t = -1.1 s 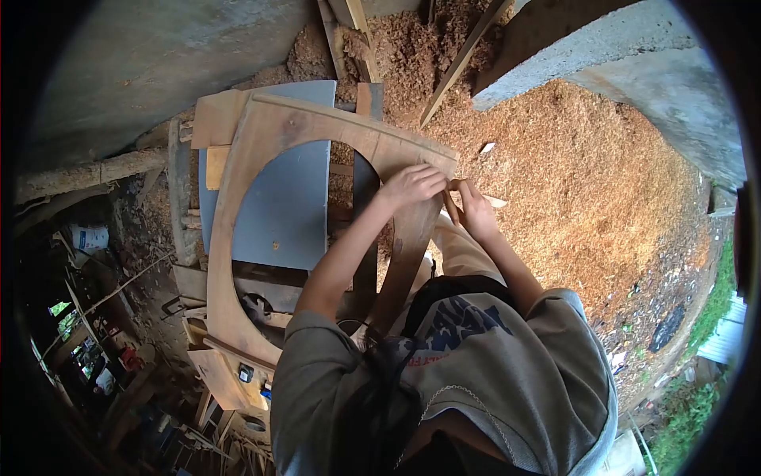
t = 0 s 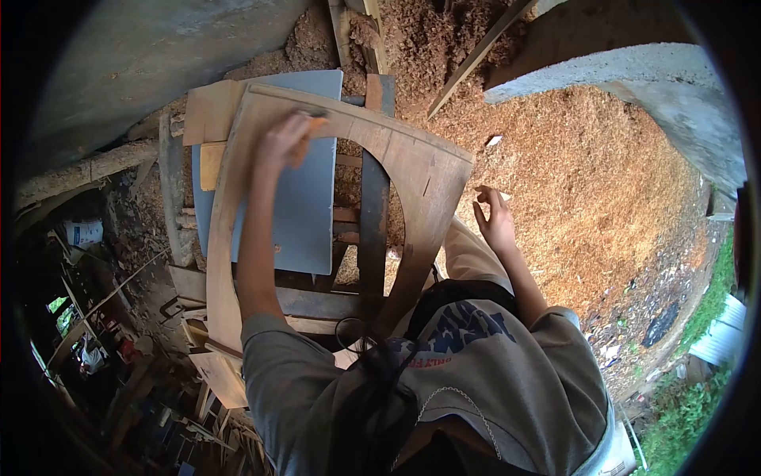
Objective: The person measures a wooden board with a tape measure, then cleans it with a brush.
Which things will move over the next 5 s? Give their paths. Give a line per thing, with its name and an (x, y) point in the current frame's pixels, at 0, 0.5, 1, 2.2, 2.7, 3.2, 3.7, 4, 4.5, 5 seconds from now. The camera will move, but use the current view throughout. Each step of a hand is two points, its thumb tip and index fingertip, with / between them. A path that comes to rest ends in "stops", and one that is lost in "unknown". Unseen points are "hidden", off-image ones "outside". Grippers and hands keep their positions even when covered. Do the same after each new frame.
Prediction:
orange-handled paintbrush: (306, 137) (236, 109) (255, 82) (444, 139) (451, 144) (425, 158) (421, 166) (478, 196) (491, 201) (495, 196)
left hand: (295, 131)/(306, 122) (236, 118)/(242, 102) (271, 85)/(261, 94) (445, 143)/(436, 147) (463, 147)/(453, 153) (413, 161)/(417, 152) (418, 168)/(435, 156) (464, 188)/(482, 188) (479, 195)/(490, 192) (477, 188)/(491, 179)
right hand: (477, 204)/(480, 190) (481, 205)/(483, 191) (486, 203)/(488, 193) (503, 201)/(507, 191) (506, 208)/(509, 198) (511, 208)/(514, 199) (512, 212)/(515, 202) (515, 212)/(517, 203) (518, 209)/(521, 200) (518, 197)/(519, 187)

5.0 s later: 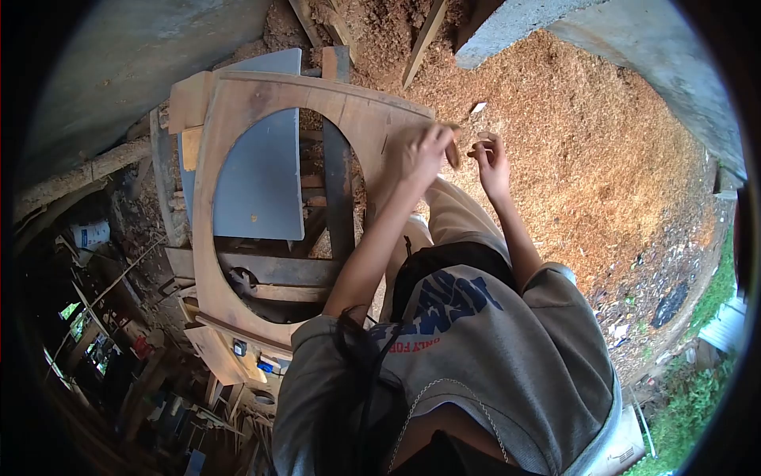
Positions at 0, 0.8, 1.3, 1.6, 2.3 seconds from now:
orange-handled paintbrush: (451, 145) (482, 141) (366, 52) (372, 63) (389, 61)
left hand: (431, 139)/(443, 128) (462, 148)/(461, 141) (400, 202)/(364, 177) (404, 202)/(364, 179) (406, 204)/(363, 179)
right hand: (479, 146)/(481, 137) (482, 132)/(479, 134) (374, 38)/(377, 51) (371, 50)/(380, 64) (393, 50)/(400, 61)

